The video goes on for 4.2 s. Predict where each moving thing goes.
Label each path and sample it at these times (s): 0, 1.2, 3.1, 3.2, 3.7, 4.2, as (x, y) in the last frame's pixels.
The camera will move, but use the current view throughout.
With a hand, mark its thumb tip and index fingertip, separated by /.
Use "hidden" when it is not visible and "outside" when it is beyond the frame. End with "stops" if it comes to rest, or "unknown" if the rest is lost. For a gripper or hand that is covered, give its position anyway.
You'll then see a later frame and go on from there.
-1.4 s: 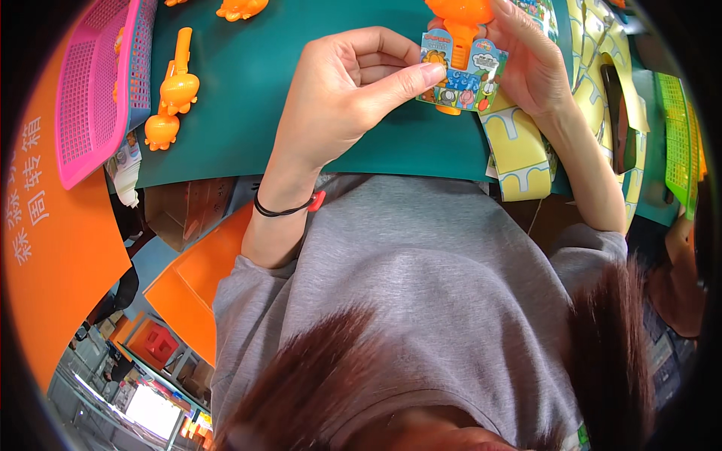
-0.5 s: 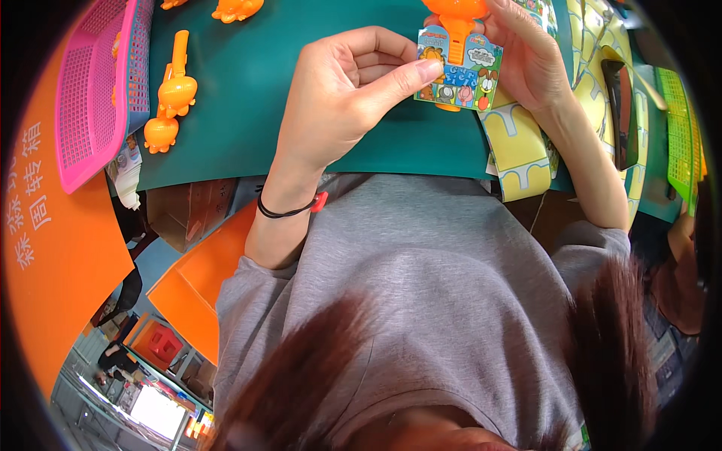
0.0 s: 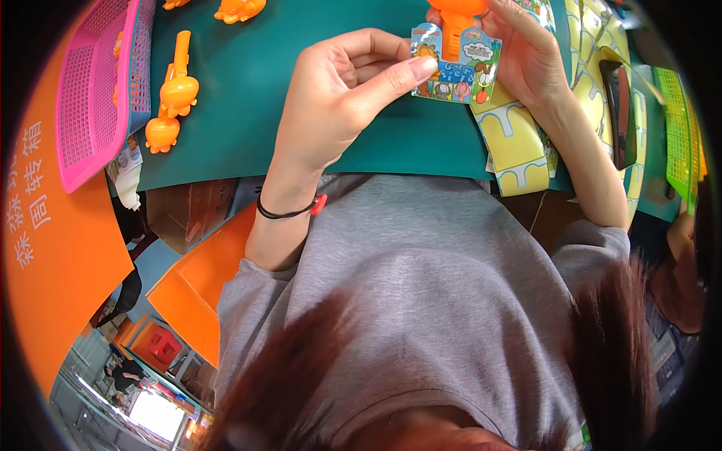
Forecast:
orange cat-head toy stick: (456, 17) hidden outside outside outside outside
Garfield cartoon sticker: (455, 73) (459, 74) outside outside outside outside
empty yellow backing strip: (511, 138) (511, 138) (483, 114) (485, 103) (493, 11) outside
left hand: (427, 68)/(425, 62) (436, 68)/(431, 62) (475, 174)/(480, 97) (461, 129)/(462, 57) outside (393, 5)/outside

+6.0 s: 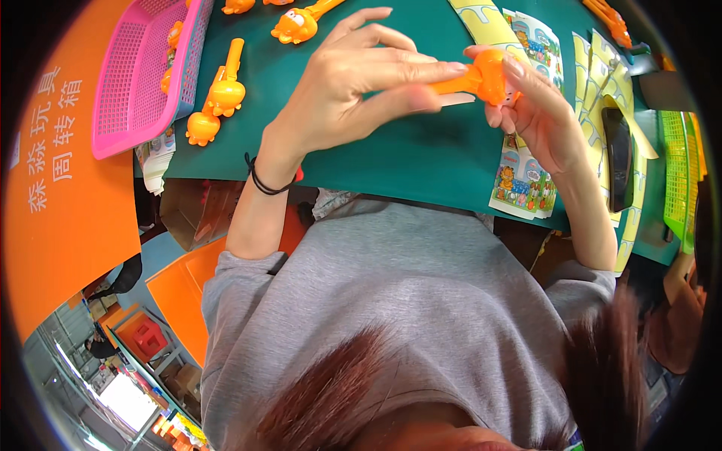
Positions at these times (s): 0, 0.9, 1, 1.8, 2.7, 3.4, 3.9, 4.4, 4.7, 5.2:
orange cat-head toy stick: (479, 79) (479, 78) (481, 78) (161, 61) stops
Garfield cartoon sticker: (438, 87) (435, 87) (437, 84) (162, 82) stops
empty yellow backing strip: (493, 36) (493, 36) (493, 36) (513, 58) (611, 155) (588, 125) (590, 119) stops
black smartphone: (619, 158) (619, 158) (619, 158) (619, 158) (615, 174) (622, 153) (616, 147) stops
strip of Garfield stickers: (525, 147) (525, 147) (525, 147) (525, 147) (525, 147) (525, 147) (531, 114) (474, 107) (436, 108) (434, 100)
Garfield cartoon sticker: hidden hidden hidden hidden (492, 175) (492, 175) (510, 177) (485, 193) (453, 174) (446, 147)
Garfield cartoon sticker: hidden hidden hidden hidden (508, 123) (508, 123) (521, 128) (481, 135) (443, 119) (432, 96)
left hand: (423, 133)/(445, 70) (445, 80)/(450, 67) (446, 80)/(451, 69) (384, 26)/(373, 16) (619, 120)/(625, 119) (610, 75)/(597, 61) (515, 31)/(502, 5) outside (426, 81)/(433, 40) (414, 201)/(418, 193)
right hand: (511, 58)/(469, 53) (498, 81)/(470, 50) (499, 83)/(471, 49) (492, 22)/(505, 15) (598, 184)/(630, 166) (614, 181)/(641, 173) (551, 173)/(565, 139) (492, 159)/(478, 117) (459, 172)/(453, 153) (460, 166)/(471, 115)

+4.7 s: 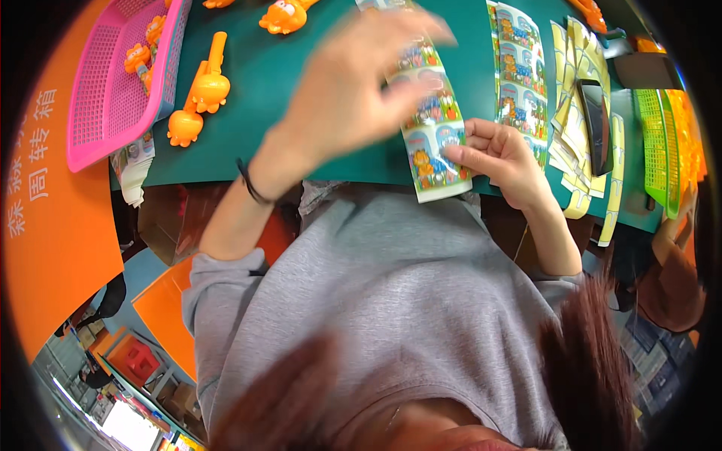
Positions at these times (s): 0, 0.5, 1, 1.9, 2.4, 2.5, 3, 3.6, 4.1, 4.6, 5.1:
strip of Garfield stickers: (422, 96) (423, 87) (407, 85) (409, 81) (416, 80) stops
Garfield cartoon sticker: (438, 161) (430, 135) (420, 121) (422, 129) (428, 102) (426, 103) (237, 36) (379, 15) (446, 124) (449, 101) (449, 102)
orange cat-head toy stick: (289, 14) (289, 14) (289, 14) (289, 14) (289, 14) (289, 14) (282, 10) (465, 31) (451, 48) (448, 52) (454, 55)
Garfield cartoon sticker: (429, 106) (422, 82) (404, 82) (407, 91) (401, 78) (401, 78) (401, 78) hidden hidden hidden hidden
left hand: (417, 68)/(424, 28) (412, 187)/(413, 179) (411, 165)/(422, 150) (425, 187)/(435, 175) (404, 122)/(413, 116) (386, 113)/(396, 107) (226, 89)/(211, 65) (424, 81)/(363, 29) (434, 112)/(429, 101) (436, 92)/(431, 85) unknown
right hand: (451, 156)/(441, 139) (452, 150)/(457, 101) (440, 159)/(433, 145) (425, 125)/(427, 115) (457, 124)/(457, 118) (423, 139)/(422, 124) (289, 19)/outside (498, 19)/(462, 1) (482, 25)/outside (472, 25)/(436, 6) (486, 31)/(437, 6)

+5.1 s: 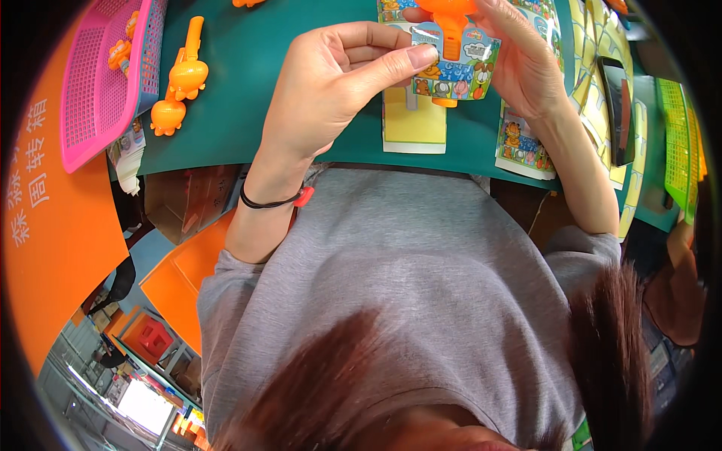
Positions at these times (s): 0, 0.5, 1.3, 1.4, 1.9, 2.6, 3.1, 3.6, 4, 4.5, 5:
Garfield cartoon sticker: (449, 71) (449, 72) (449, 75) (446, 69) (447, 72) (448, 72) (448, 75) (382, 58) (379, 11) (379, 16) (360, 29)
orange cat-head toy stick: (450, 18) (442, 18) (444, 19) (443, 18) (443, 18) (444, 19) (444, 20) (424, 26) (435, 10) (418, 30) (408, 30)
right hand: outside outside outside outside outside outside (527, 25)/outside (447, 36)/outside (460, 35)/outside (466, 18)/(431, 19) (433, 36)/(405, 13)

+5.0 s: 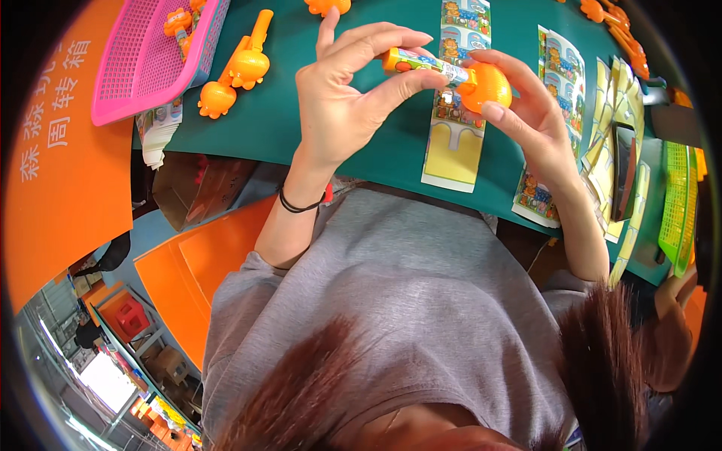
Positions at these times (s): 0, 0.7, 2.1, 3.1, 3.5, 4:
Garfield cartoon sticker: (432, 70) (445, 90) (157, 86) stops
orange cat-head toy stick: (474, 83) (488, 101) (140, 88) stops
Garfield cartoon sticker: (457, 107) (457, 107) (462, 110) (467, 118) (463, 106) (463, 95)
left hand: (430, 84)/(422, 45) (433, 105)/(457, 77) (438, 146)/(435, 89) (459, 141)/(463, 134) (457, 135)/(462, 126) (447, 134)/(451, 127)
right hand: (492, 93)/(467, 64) (517, 74)/(472, 80) (487, 94)/(503, 43) (476, 147)/(469, 113) (483, 141)/(479, 126) (479, 120)/(476, 110)

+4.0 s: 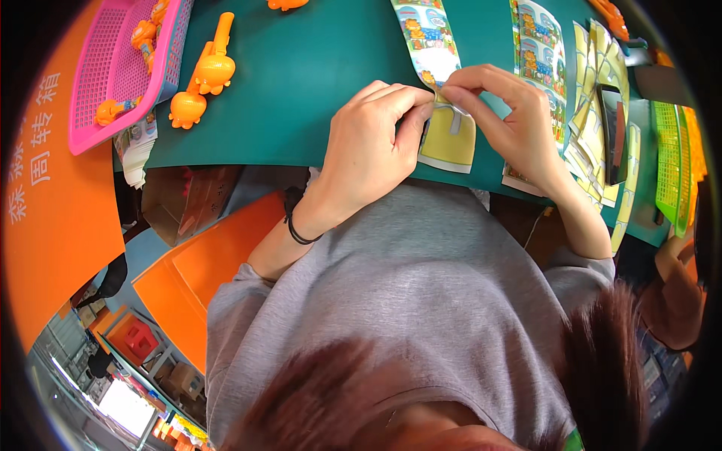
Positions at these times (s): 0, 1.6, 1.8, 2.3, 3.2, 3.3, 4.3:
Garfield cartoon sticker: (437, 70) (262, 10) outside (487, 116) (476, 96) stops
orange cat-head toy stick: (288, 3) outside (446, 10) (487, 34) (480, 48) (476, 46) (474, 46)
left hand: (425, 112)/(428, 104) (299, 74)/(254, 38) (437, 89)/(345, 22) (457, 111)/(450, 99) (449, 91)/(442, 81) (449, 91)/(442, 81) (450, 101)/(440, 78)
right hand: (457, 93)/(452, 84) outside (503, 2)/outside (527, 14)/outside (533, 28)/outside (523, 22)/outside (534, 37)/outside

